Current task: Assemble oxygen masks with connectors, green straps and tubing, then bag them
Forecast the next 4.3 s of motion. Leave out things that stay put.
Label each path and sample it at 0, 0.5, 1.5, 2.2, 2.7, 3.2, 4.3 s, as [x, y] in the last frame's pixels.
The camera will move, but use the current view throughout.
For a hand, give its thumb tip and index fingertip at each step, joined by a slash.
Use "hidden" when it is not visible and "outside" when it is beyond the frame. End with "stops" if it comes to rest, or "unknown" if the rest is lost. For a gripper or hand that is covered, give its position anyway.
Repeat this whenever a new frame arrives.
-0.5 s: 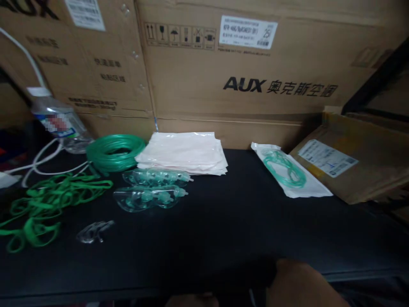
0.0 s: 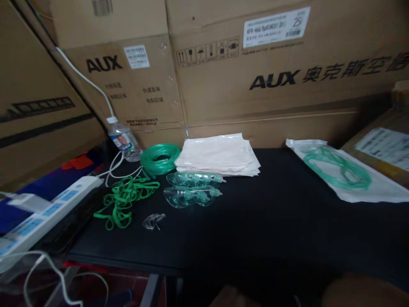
clear green oxygen mask: hidden [238, 248] [240, 234] [246, 192] [246, 198] [247, 198] [238, 185]
metal nose clip: hidden hidden [187, 213] [229, 186] [229, 192] [231, 191] [230, 179]

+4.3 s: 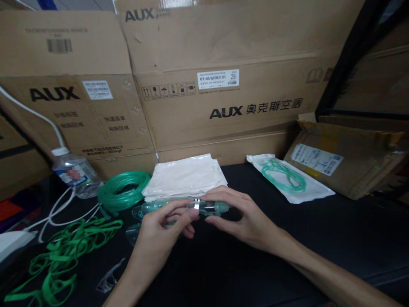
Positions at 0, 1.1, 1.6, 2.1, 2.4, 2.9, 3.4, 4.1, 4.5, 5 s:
clear green oxygen mask: [204, 210] [202, 214] [202, 213] [204, 212] [204, 216] [202, 218] [202, 219] [201, 219] [202, 221] [222, 232]
metal nose clip: [197, 205] [197, 205] [199, 204] [201, 206] [201, 207] [200, 208] [203, 210] [200, 210] [201, 212] [208, 223]
left hand: [198, 210]/[196, 205] [203, 211]/[199, 206] [199, 208]/[200, 204] [198, 209]/[199, 207] [197, 210]/[199, 209] [197, 209]/[200, 210] [197, 213]/[201, 214] [195, 213]/[199, 213] [197, 214]/[199, 214] [207, 226]/[205, 234]
right hand: [207, 222]/[200, 204] [203, 221]/[201, 205] [204, 216]/[204, 209] [205, 212]/[206, 211] [205, 215]/[205, 214] [204, 217]/[203, 215] [204, 218]/[202, 216] [202, 219]/[200, 212] [205, 221]/[203, 218] [210, 214]/[209, 219]

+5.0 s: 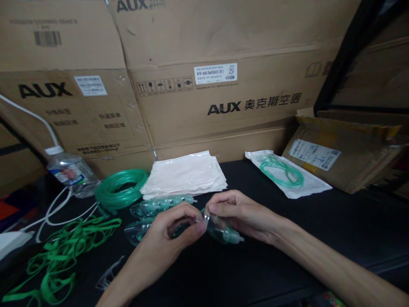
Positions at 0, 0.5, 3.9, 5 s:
clear green oxygen mask: [220, 229] [199, 214] [230, 210] [239, 234]
metal nose clip: [206, 219] [186, 206] [226, 205] [231, 226]
left hand: [206, 222]/[204, 230] [191, 206]/[193, 217] unknown
right hand: [208, 210]/[207, 215] [209, 204]/[195, 197] [237, 201]/[224, 205] [249, 219]/[229, 227]

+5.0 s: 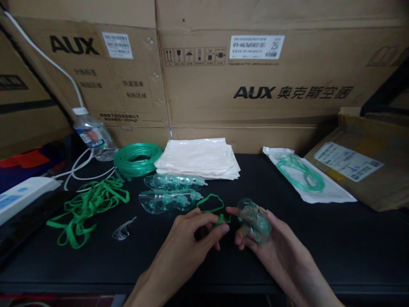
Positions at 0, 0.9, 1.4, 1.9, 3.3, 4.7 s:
clear green oxygen mask: [254, 221] [250, 229] [247, 223] [245, 223] [234, 233] [236, 245]
left hand: [226, 226]/[223, 239] [223, 236]/[233, 217] [224, 227]/[227, 226] [225, 226]/[231, 225] [219, 223]/[226, 221] [225, 235]/[241, 230]
right hand: [267, 209]/[243, 213] [264, 217]/[242, 220] [260, 212]/[239, 215] [257, 213]/[237, 217] [245, 242]/[230, 220] [241, 233]/[236, 232]

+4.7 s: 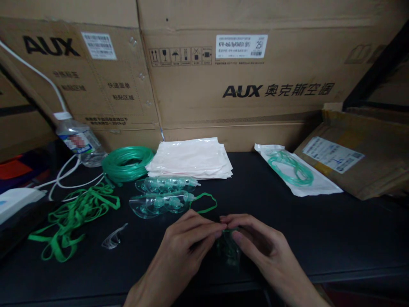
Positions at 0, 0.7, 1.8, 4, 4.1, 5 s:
clear green oxygen mask: [228, 245] [221, 249] [229, 232] [233, 218] [232, 219] [227, 234]
green elastic strap: [204, 204] [203, 207] [206, 211] [164, 243] [175, 226] [210, 246]
left hand: [218, 235]/[233, 229] [220, 253]/[227, 239] [221, 250]/[230, 233] unknown
right hand: [232, 232]/[228, 232] [228, 243]/[225, 245] [238, 231]/[233, 217] [238, 224]/[235, 209] [237, 228]/[235, 212] [229, 249]/[227, 222]

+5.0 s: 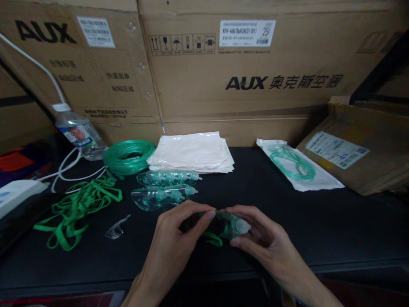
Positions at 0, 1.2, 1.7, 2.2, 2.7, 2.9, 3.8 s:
clear green oxygen mask: [228, 226] [230, 246] [225, 245] [217, 235] [208, 231] [224, 230] [239, 229]
green elastic strap: [212, 237] [188, 210] [190, 208] [205, 217] [209, 208] [214, 206] [218, 210]
left hand: [212, 214]/[217, 214] [222, 233]/[231, 231] [223, 251]/[230, 233] [215, 242]/[222, 228] [210, 236]/[217, 224] [216, 236]/[224, 227] [187, 206]/[190, 191]
right hand: [231, 240]/[229, 214] [231, 232]/[230, 231] [231, 238]/[228, 240] [249, 228]/[248, 232] [259, 221]/[257, 224] [250, 230]/[245, 227] [239, 240]/[237, 205]

